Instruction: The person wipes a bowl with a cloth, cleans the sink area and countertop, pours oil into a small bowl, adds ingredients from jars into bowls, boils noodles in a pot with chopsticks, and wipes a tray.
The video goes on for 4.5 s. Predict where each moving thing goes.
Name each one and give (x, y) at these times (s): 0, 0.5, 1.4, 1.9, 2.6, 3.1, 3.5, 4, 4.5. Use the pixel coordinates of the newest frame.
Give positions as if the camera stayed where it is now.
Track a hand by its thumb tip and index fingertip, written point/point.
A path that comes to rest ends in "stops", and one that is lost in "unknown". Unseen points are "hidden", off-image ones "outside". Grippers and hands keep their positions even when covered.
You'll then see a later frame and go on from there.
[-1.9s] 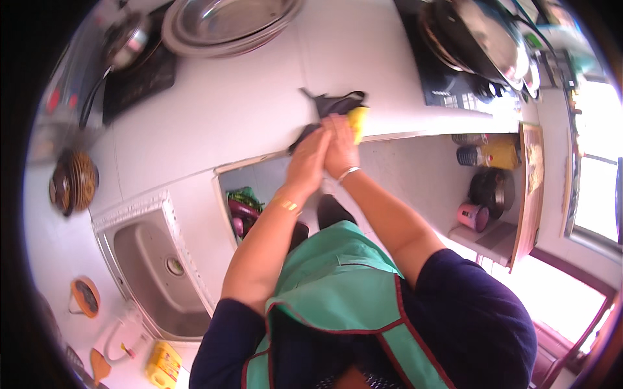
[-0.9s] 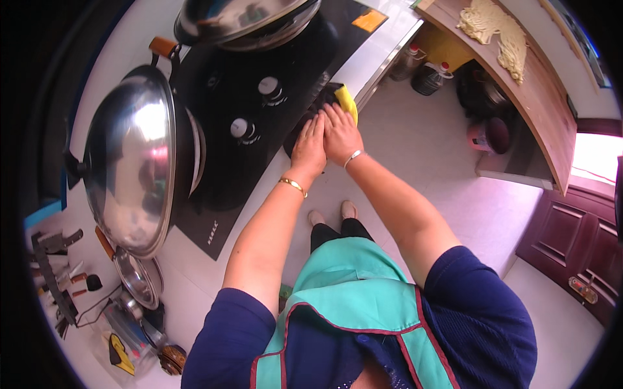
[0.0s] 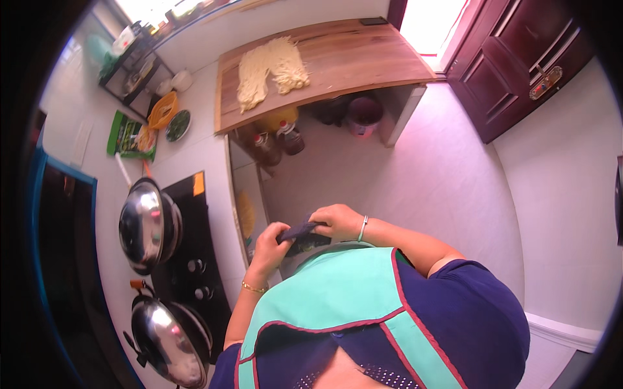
yellow and dark gray cloth: (304, 235) (396, 102) (402, 42) (418, 45) (381, 52) stops
left hand: (292, 237)/(291, 230) (379, 103)/(391, 106) (401, 41)/(404, 42) (413, 48)/(406, 40) (403, 57)/(393, 58) (408, 58)/(401, 59) (425, 88)/(418, 90) (388, 34)/(379, 35) outside
right hand: (316, 229)/(314, 224) (376, 102)/(373, 112) (411, 53)/(401, 47) (425, 51)/(417, 52) (392, 53)/(385, 54) (357, 4)/(349, 5) outside outside outside

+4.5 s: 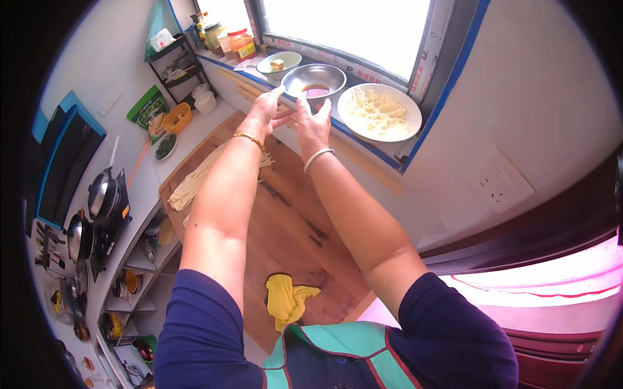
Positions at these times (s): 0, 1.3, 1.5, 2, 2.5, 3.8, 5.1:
small steel bowl: (313, 84) (212, 338) (203, 319) (217, 268) stops
large clear plastic jug with white handle: (238, 231) (238, 231) (238, 231) (238, 231) (238, 231) (130, 273) (195, 363)
red jug cap: hidden hidden hidden hidden hidden (133, 263) (194, 357)
left hand: (284, 87)/(282, 93) (209, 338)/(209, 326) (199, 320)/(201, 308) (192, 287)/(199, 284) (196, 266)/(202, 264) (128, 260)/(135, 263) (172, 342)/(188, 336)
right hand: (301, 101)/(325, 100) (238, 337)/(237, 328) (229, 320)/(229, 310) (241, 276)/(245, 271) (204, 283)/(207, 283) (129, 270)/(134, 271) (178, 364)/(182, 361)

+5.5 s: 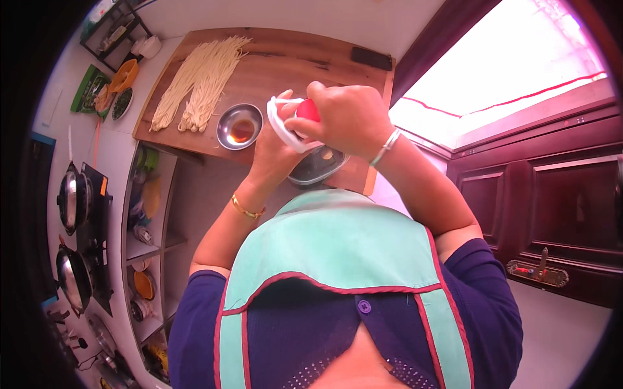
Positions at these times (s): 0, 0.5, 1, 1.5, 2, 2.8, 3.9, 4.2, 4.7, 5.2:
large clear plastic jug with white handle: (313, 156) (310, 143) (299, 163) (168, 262) (167, 225) (195, 195) (187, 195) (189, 208) (189, 196) (183, 199)
red jug cap: (309, 111) (321, 94) (266, 137) (132, 253) (146, 233) (197, 174) (194, 168) (194, 169) (194, 171) (162, 163)
left hand: (322, 134)/(308, 106) (327, 138)/(313, 109) (309, 149)/(300, 129) (203, 221)/(195, 170) (172, 168)/(192, 163) (192, 169)/(201, 175) (188, 167)/(195, 180) (189, 168)/(195, 181) (189, 170)/(195, 179) (177, 158)/(192, 160)
right hand: (303, 120)/(326, 106) (322, 119)/(307, 95) (268, 147)/(262, 143) (129, 284)/(134, 251) (161, 257)/(140, 226) (200, 185)/(196, 166) (195, 181)/(192, 162) unknown

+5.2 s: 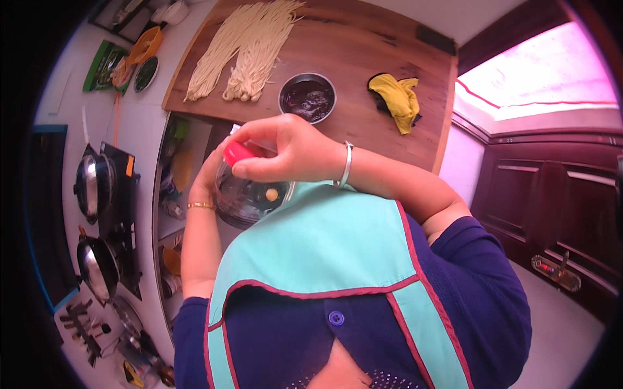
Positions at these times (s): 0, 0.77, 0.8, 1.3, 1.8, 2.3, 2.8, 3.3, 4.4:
large clear plastic jug with white handle: (253, 190) (415, 167) (419, 164) (443, 148) (439, 154) (430, 156) (326, 252) (262, 189) hidden
red jug cap: (238, 155) (414, 142) (418, 136) (458, 110) (439, 108) (455, 122) hidden hidden hidden
left hand: (232, 136)/(250, 138) (371, 90)/(393, 90) (378, 90)/(399, 90) (417, 115)/(424, 96) (430, 156)/(430, 146) (445, 164)/(441, 154) (351, 240)/(346, 226) (269, 180)/(269, 180) (232, 185)/(235, 179)
right hand: (241, 172)/(233, 153) (419, 159)/(409, 128) (418, 156)/(411, 126) (460, 123)/(454, 97) (436, 124)/(454, 106) (464, 141)/(468, 118) (355, 235)/(358, 227) (270, 183)/(274, 180) (233, 184)/(236, 176)

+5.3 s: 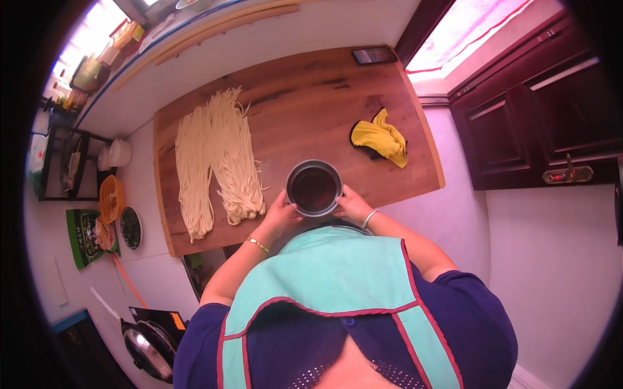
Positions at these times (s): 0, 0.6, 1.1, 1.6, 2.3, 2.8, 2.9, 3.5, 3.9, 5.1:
yellow and dark gray cloth: (380, 138) (380, 138) (380, 138) (380, 138) (380, 138) (380, 138) (380, 138) (380, 138) (380, 138) (272, 259)
small steel bowl: (314, 188) (314, 87) (312, 57) stops
black smartphone: (374, 55) (374, 55) (374, 55) (374, 55) (374, 55) (374, 55) (374, 55) (367, 72) (329, 132) (329, 132)
left hand: (296, 205)/(292, 188) (294, 110)/(292, 100) (290, 76)/(287, 72) (289, 77)/(286, 76) (296, 93)/(298, 95) (361, 70)/(355, 69) (364, 72)/(353, 70) (352, 84)/(337, 80) (307, 136)/(303, 118) (260, 241)/(266, 231)
right hand: (335, 199)/(330, 189) (336, 99)/(332, 88) (330, 67)/(325, 61) (329, 69)/(325, 65) (337, 76)/(335, 76) (379, 69)/(375, 65) (390, 68)/(387, 64) (390, 90)/(390, 86) (342, 177)/(342, 175) (282, 250)/(275, 239)

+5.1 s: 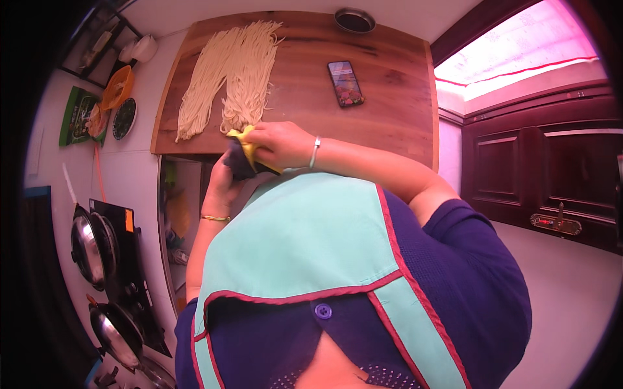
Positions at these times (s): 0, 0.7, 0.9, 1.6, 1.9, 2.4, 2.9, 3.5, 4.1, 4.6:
yellow and dark gray cloth: (247, 154) (242, 184) (244, 186) (278, 144) (348, 125) (404, 64) (382, 44) (295, 18) (416, 56) (402, 22)
small steel bowl: (354, 20) (354, 20) (354, 20) (354, 20) (354, 20) (354, 20) (343, 23) (301, 38) (368, 26) (365, 32)
left hand: (241, 147)/(250, 140) (248, 196)/(251, 180) (247, 197)/(251, 181) (275, 150)/(277, 141) (353, 119)/(354, 124) (343, 36)/(336, 39) (334, 41)/(332, 37) (288, 64)/(286, 61) (352, 40)/(351, 36) (348, 48)/(346, 46)
right hand: (259, 159)/(256, 148) (245, 187)/(240, 179) (251, 191)/(240, 182) (326, 101)/(332, 85) (351, 131)/(343, 118) (409, 64)/(413, 56) (388, 48)/(390, 38) (304, 29)/(300, 20) (419, 65)/(423, 55) (399, 19)/(407, 19)

